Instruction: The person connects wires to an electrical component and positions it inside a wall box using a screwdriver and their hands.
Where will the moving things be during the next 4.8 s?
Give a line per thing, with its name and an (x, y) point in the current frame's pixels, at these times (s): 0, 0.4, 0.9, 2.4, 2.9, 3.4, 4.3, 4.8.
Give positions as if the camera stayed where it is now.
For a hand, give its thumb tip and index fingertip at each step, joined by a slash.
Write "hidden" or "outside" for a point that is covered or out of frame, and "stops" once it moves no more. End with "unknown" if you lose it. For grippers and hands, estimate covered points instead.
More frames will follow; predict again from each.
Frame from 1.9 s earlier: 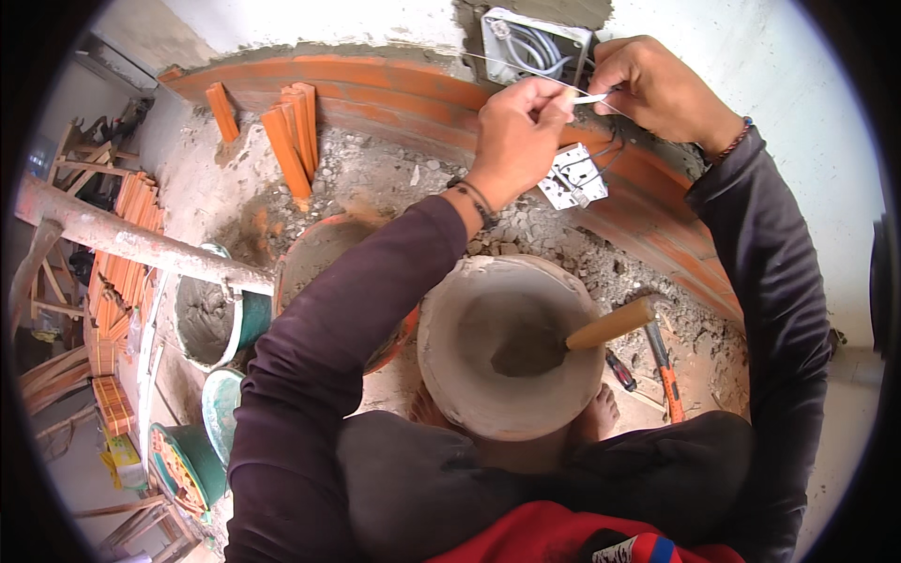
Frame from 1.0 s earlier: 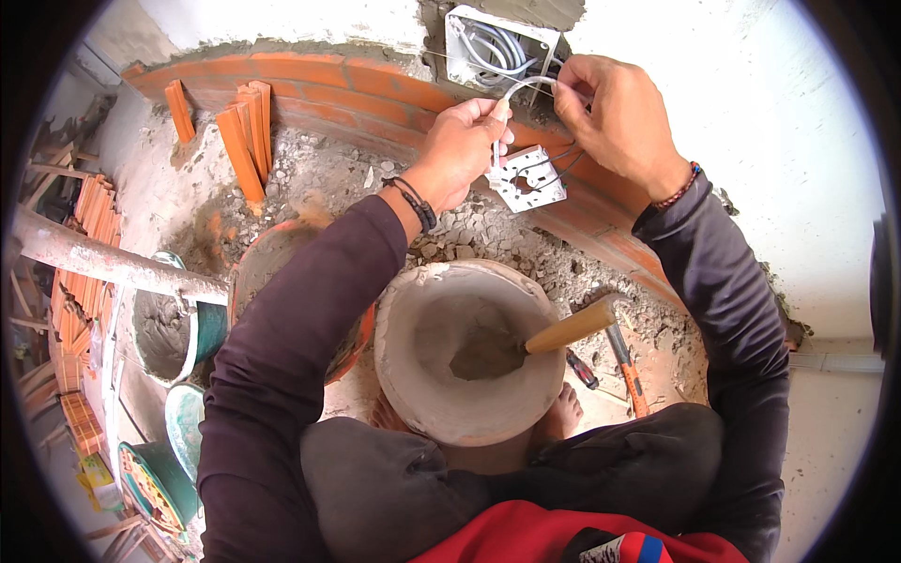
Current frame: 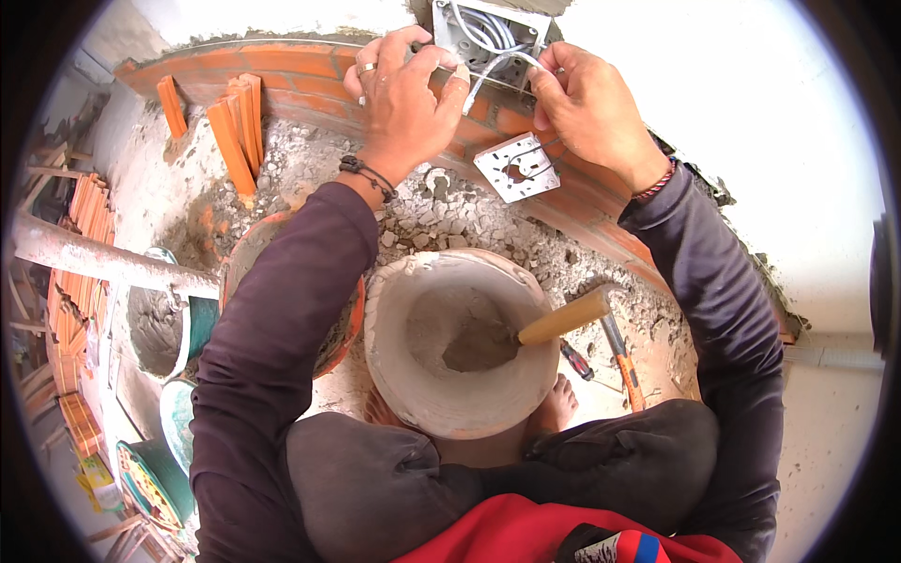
white electrical cable: (501, 58) (503, 26) (515, 36) (556, 96) (551, 96) (554, 96) (564, 84) (559, 82)
white junction box with coiled cables: (489, 44) (489, 44) (491, 39) (517, 59) stops
left hand: (458, 80)/(448, 58) (451, 89)/(431, 57) (531, 76)/(461, 37) (517, 49)/(494, 45) (490, 42)/(479, 35) (504, 32)/(490, 42) (515, 57)/(517, 45) (503, 53)/(509, 41)
right hand: (531, 75)/(544, 87) (542, 75)/(542, 88) (560, 81)/(565, 97) (615, 76)/(619, 97) (606, 73)/(615, 94) (603, 76)/(604, 99) (603, 49)/(603, 54) (601, 48)/(601, 51)

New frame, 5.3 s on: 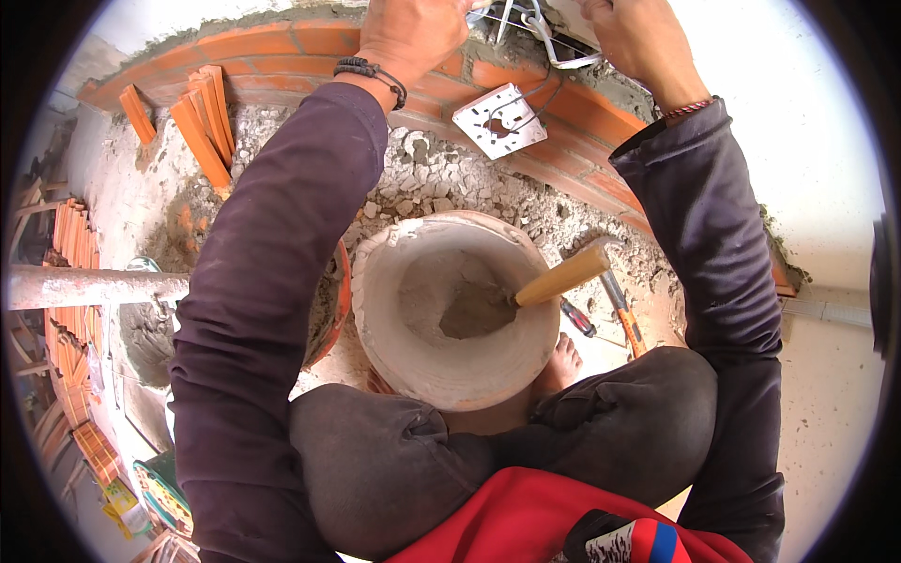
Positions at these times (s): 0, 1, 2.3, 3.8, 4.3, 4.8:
white electrical cable: (545, 31) (544, 31) (471, 6) outside outside outside
left hand: outside (474, 8)/outside (456, 16)/(464, 1) outside outside outside
right hand: outside/(583, 0) outside (535, 6)/(542, 4) outside/(537, 2) outside/(531, 7) (524, 6)/(521, 0)

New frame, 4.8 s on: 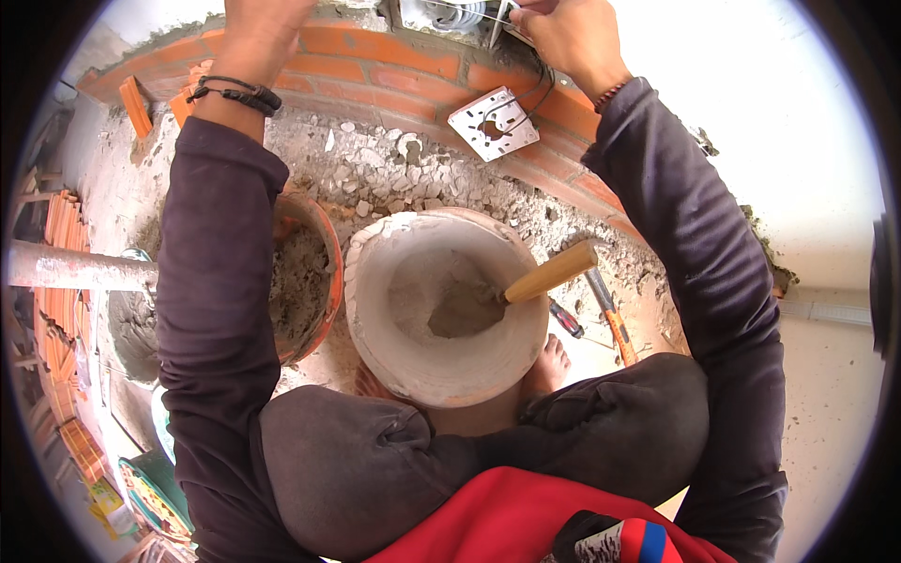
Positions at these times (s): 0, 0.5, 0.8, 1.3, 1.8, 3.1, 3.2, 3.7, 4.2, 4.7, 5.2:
white junction box with coiled cables: (453, 13) (453, 13) (453, 13) (453, 13) (447, 3) outside stops
left hand: outside outside outside (376, 20)/(383, 2) (501, 23)/outside (504, 2)/outside (515, 9)/outside (510, 13)/outside (516, 13)/outside stops
right hand: (519, 14)/(516, 9) (522, 12)/(528, 9) outside outside outside (497, 0)/outside outside outside outside outside outside

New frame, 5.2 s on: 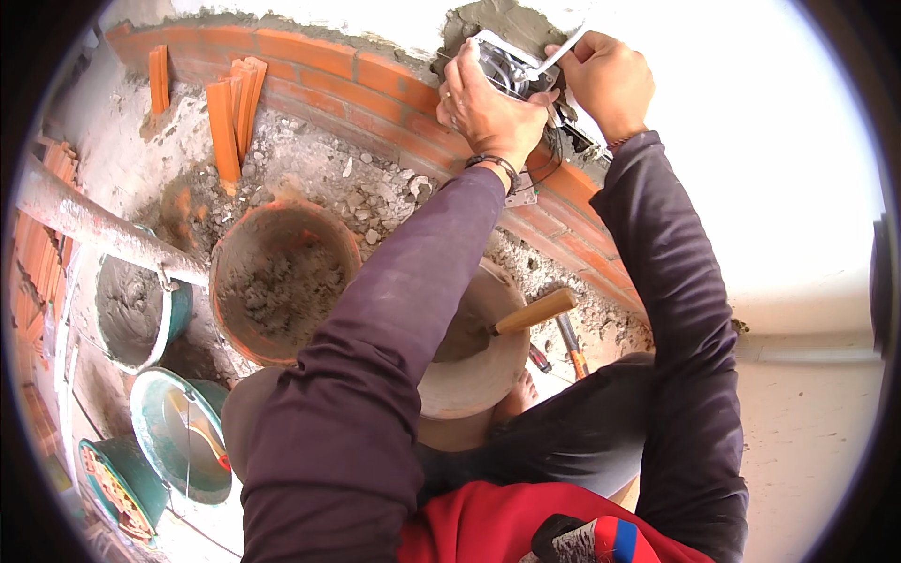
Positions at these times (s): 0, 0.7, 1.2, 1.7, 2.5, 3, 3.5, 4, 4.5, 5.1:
white junction box with coiled cables: (510, 69) (482, 67) (482, 66) (482, 66) (490, 69) (484, 63) (478, 63) stops
left hand: (545, 94)/(470, 42) (519, 81)/(444, 40) (515, 84)/(450, 40) (520, 85)/(449, 35) (520, 79)/(462, 41) (525, 81)/(445, 43) (524, 82)/(450, 41) (527, 81)/(456, 41) (527, 82)/(460, 40) (521, 82)/(448, 39)
right hand: (559, 52)/(579, 62) (585, 133)/(590, 143) (519, 187)/(519, 195) (531, 157)/(524, 152) (547, 111)/(524, 108) (538, 100)/(527, 110) (537, 96)/(520, 103) (540, 96)/(517, 103) (532, 89)/(513, 101) (535, 89)/(514, 98)

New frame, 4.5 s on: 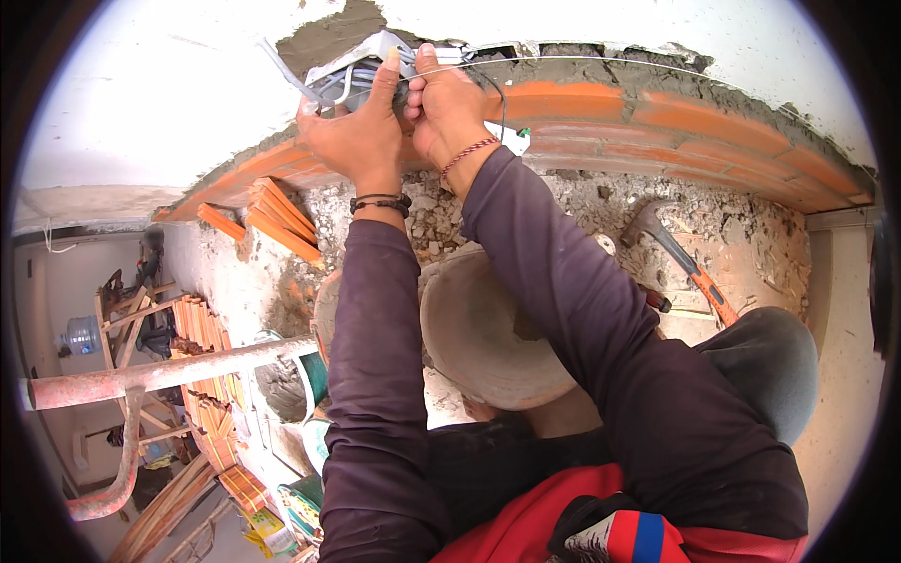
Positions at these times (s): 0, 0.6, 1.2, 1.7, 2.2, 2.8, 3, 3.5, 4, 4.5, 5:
right hand: (423, 45)/(418, 72) (421, 45)/(414, 70) (436, 45)/(432, 62) (430, 46)/(429, 68) (431, 44)/(421, 69) (433, 45)/(426, 69) (454, 45)/(439, 59) (450, 42)/(432, 61) (444, 47)/(430, 64) (442, 45)/(432, 59) (439, 70)/(431, 77)

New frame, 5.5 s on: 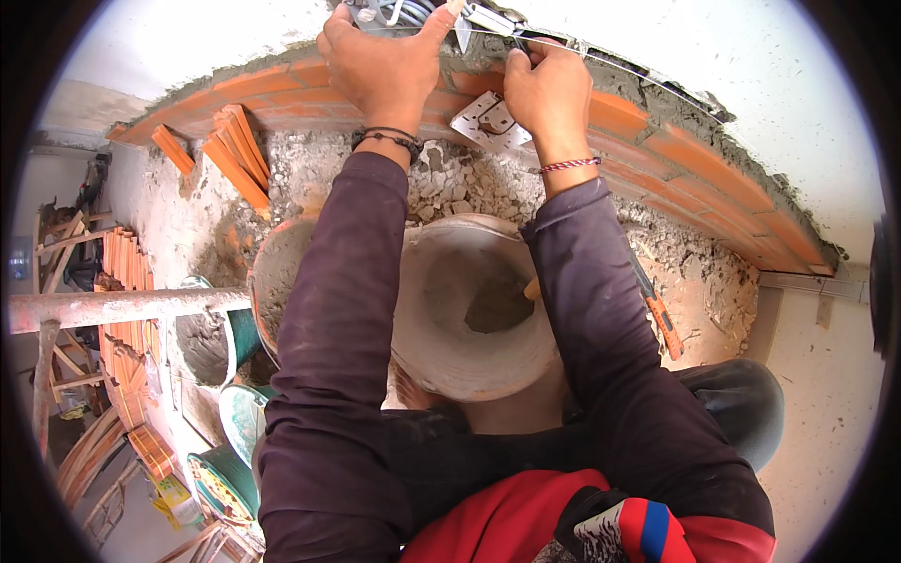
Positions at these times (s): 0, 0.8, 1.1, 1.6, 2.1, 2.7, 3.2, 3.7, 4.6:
white socket plate with black wires: (490, 122) (481, 107) (480, 112) (478, 105) (468, 101) (473, 109) (470, 116) (472, 118) (500, 120)
left hand: (447, 6)/(357, 2) (445, 8)/(358, 4) (438, 11)/(350, 7) (444, 17)/(338, 15) (449, 11)/(355, 13) (446, 9)/(356, 17) (442, 11)/(357, 18) (444, 8)/(351, 14) (448, 10)/(360, 2)
right hand: (514, 51)/(522, 45) (516, 41)/(512, 40) (512, 42)/(507, 34) (498, 29)/(506, 30) (496, 30)/(500, 36) (508, 32)/(495, 29) (493, 20)/(486, 23) (491, 17)/(484, 20) (527, 54)/(517, 70)

